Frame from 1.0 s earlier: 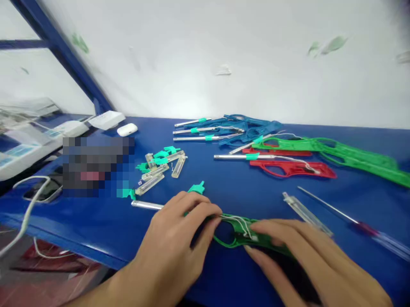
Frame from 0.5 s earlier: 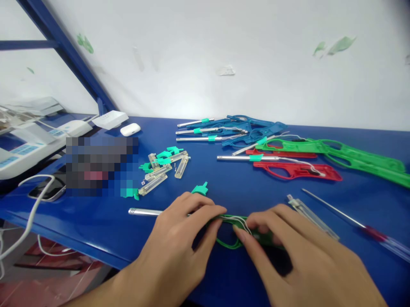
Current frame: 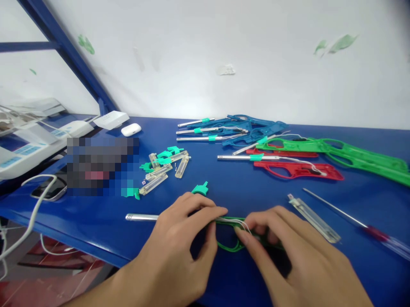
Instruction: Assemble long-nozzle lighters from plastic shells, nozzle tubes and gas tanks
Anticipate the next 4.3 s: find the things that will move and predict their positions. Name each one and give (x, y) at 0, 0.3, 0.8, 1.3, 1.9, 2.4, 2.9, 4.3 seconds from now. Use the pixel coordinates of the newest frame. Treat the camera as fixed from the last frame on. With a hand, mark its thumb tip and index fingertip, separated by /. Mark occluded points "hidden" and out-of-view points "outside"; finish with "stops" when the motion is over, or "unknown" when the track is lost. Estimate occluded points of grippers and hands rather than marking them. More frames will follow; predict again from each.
left hand: (212, 221)/(234, 216) (211, 221)/(234, 216) (209, 220)/(230, 211) (202, 219)/(229, 213) (208, 225)/(220, 231) (208, 225)/(219, 231) (209, 226)/(218, 231) (212, 216)/(226, 217)
right hand: (243, 233)/(251, 234) (243, 230)/(251, 232) (248, 231)/(249, 221) (248, 229)/(246, 216) (251, 226)/(246, 220) (253, 225)/(249, 221) (254, 225)/(254, 227) (257, 233)/(244, 223)

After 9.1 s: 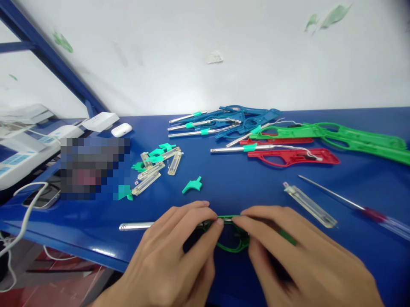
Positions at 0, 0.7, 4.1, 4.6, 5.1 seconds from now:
green lighter shell with metal nozzle and wires: (230, 229) (230, 229) hidden (243, 231) (242, 232)
teal plastic trigger piece: (193, 185) (193, 185) (198, 191) (241, 243) (242, 243)
left hand: (199, 237)/(223, 226) (199, 237)/(224, 223) (191, 182)/(196, 188) (218, 233)/(245, 231) (212, 230)/(241, 233)

